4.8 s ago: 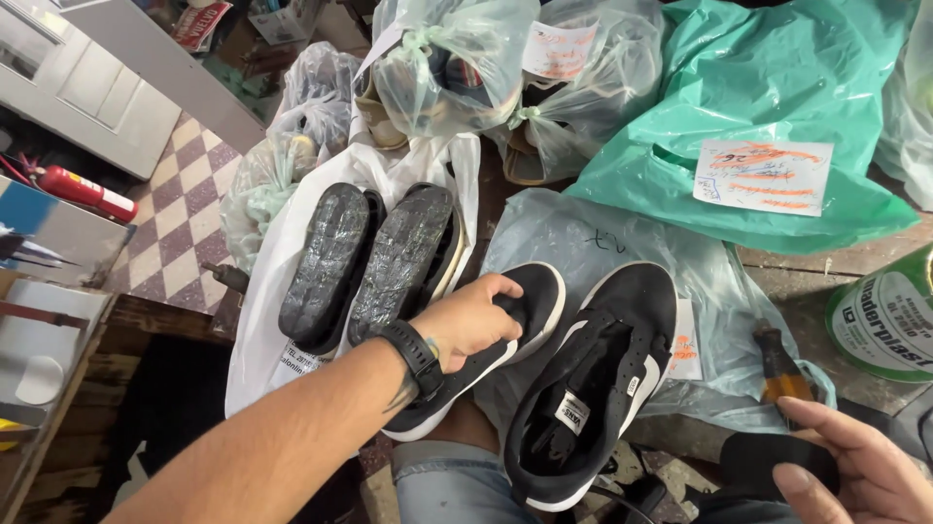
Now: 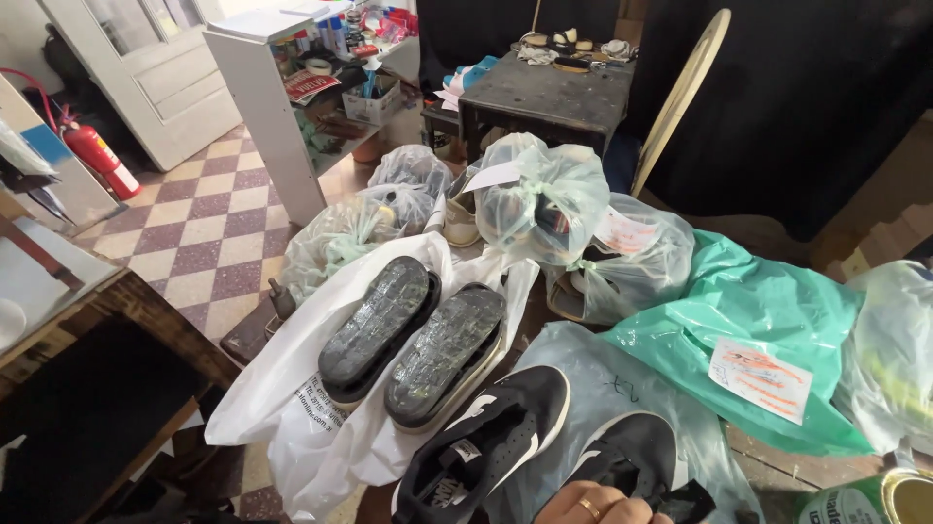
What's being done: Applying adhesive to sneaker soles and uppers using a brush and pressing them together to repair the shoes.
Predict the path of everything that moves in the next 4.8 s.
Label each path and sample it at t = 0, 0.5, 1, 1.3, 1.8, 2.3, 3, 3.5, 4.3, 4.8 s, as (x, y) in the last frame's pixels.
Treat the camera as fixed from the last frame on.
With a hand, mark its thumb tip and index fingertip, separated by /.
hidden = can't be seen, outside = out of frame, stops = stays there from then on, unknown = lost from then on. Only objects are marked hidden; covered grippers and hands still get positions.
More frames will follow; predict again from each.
black rounded repair patch: hidden (681, 494) (720, 497) outside outside outside (627, 518) (623, 497) (601, 513) (593, 477)

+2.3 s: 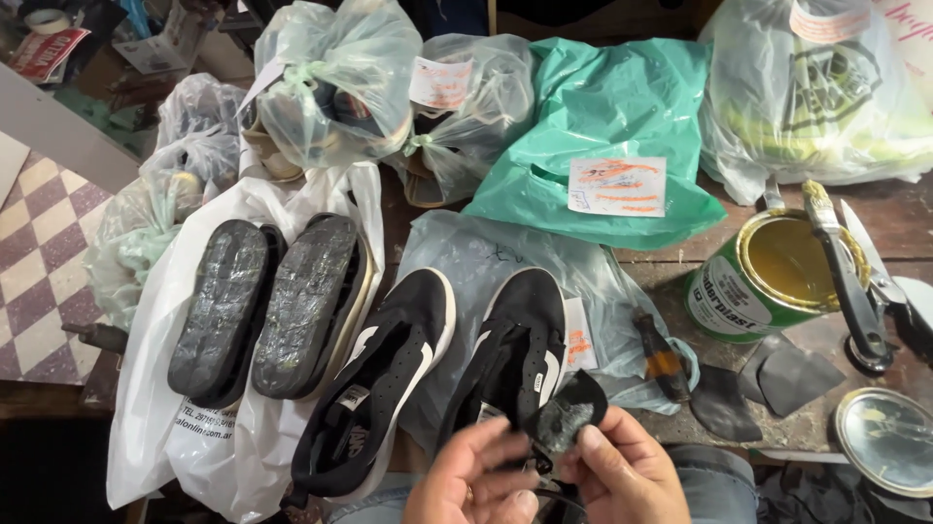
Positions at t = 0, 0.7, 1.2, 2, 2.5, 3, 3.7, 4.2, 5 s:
black sneaker with white stripe: (513, 364) (513, 364) (513, 364) (513, 364) (513, 364) (513, 364) (544, 398) (541, 395) (535, 396)
black rounded repair patch: (566, 415) (512, 398) (495, 386) (488, 404) (462, 380) (519, 359) (536, 360) (521, 349) (526, 351)
left hand: (530, 496)/(504, 418) (515, 444)/(514, 410) (478, 412)/(485, 411) (464, 420)/(491, 404) (450, 387)/(464, 374) (508, 361)/(505, 370) (520, 359)/(524, 372) (503, 359)/(498, 370) (512, 356)/(493, 354)
right hand: (587, 434)/(578, 428) (528, 419)/(517, 410) (579, 416)/(529, 394) (535, 423)/(535, 401) (522, 432)/(551, 372) (533, 405)/(541, 347) (546, 416)/(555, 375) (543, 417)/(543, 376) (553, 430)/(533, 403)

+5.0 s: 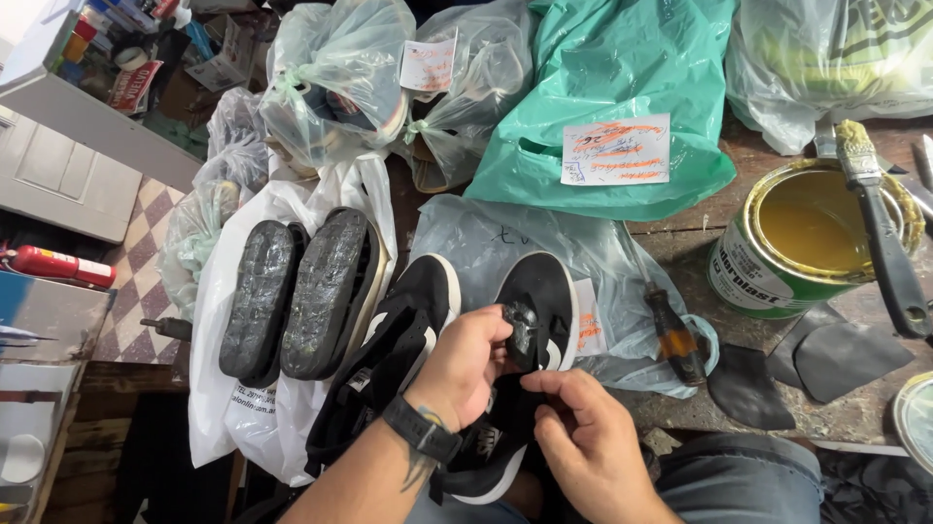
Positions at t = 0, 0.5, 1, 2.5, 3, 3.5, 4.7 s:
black sneaker with white stripe: (513, 378) (519, 376) (519, 377) (490, 388) (493, 391) (490, 370) (490, 370)
black rounded repair patch: (520, 332) (529, 334) (531, 334) (493, 373) (494, 370) (482, 414) (568, 490)
left hand: (509, 336)/(485, 335) (511, 334)/(523, 315) (513, 336)/(515, 324) (486, 364)/(502, 358) (482, 363)/(504, 356) (461, 407)/(481, 404) (542, 455)/(557, 464)
right hand: (545, 411)/(525, 385) (533, 417)/(533, 376) (535, 415)/(536, 380) (529, 413)/(514, 383) (535, 413)/(532, 379) (545, 429)/(535, 384) (593, 426)/(558, 409)

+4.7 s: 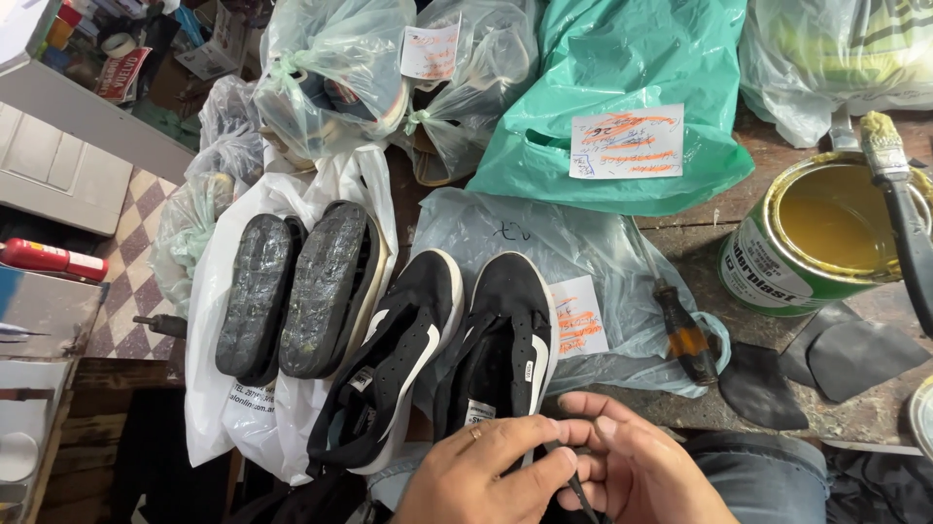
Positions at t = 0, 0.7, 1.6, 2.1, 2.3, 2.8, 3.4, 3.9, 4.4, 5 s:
black sneaker with white stripe: (499, 364) (513, 371) (521, 373) (512, 379) (509, 382) (500, 386) (500, 391) (499, 392) (502, 393) (513, 391)
black rounded repair patch: (577, 488) (620, 373) (626, 379) (605, 363) (584, 356) (570, 357) (546, 340) (545, 344) (545, 343) (553, 350)
left hand: (552, 454)/(569, 463) (504, 372)/(501, 332) (523, 366)/(523, 302) (509, 381)/(516, 313) (517, 365)/(515, 312) (506, 362)/(513, 304) (505, 367)/(516, 312) (511, 363)/(518, 312) (511, 361)/(518, 312) (521, 354)/(522, 314)
right hand: (601, 422)/(564, 405) (636, 381)/(682, 324) (652, 381)/(659, 331) (624, 363)/(633, 302) (603, 351)/(609, 287) (586, 351)/(597, 286) (561, 340)/(573, 276) (560, 344)/(574, 286) (562, 346)/(580, 298) (569, 348)/(588, 303)

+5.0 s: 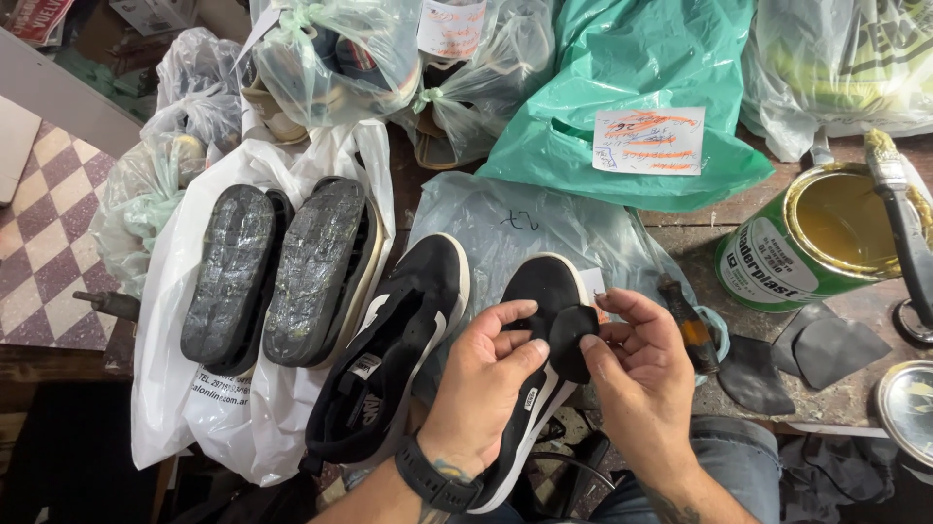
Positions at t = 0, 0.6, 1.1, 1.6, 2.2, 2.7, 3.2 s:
black sneaker with white stripe: (531, 384) (532, 379) (532, 385) (527, 375) (515, 360) stops
black rounded repair patch: (573, 342) (588, 339) (570, 339) (609, 338) (668, 419) (649, 431) (609, 390)
left hand: (545, 345)/(540, 305) (530, 348)/(534, 306) (542, 350)/(537, 307) (537, 339)/(532, 287) (543, 290)/(543, 252) unknown
right hand: (590, 341)/(610, 296) (608, 337)/(628, 288) (587, 337)/(607, 291) (629, 334)/(651, 290) (693, 421)/(713, 373) (670, 441)/(693, 383) (628, 397)/(650, 338)

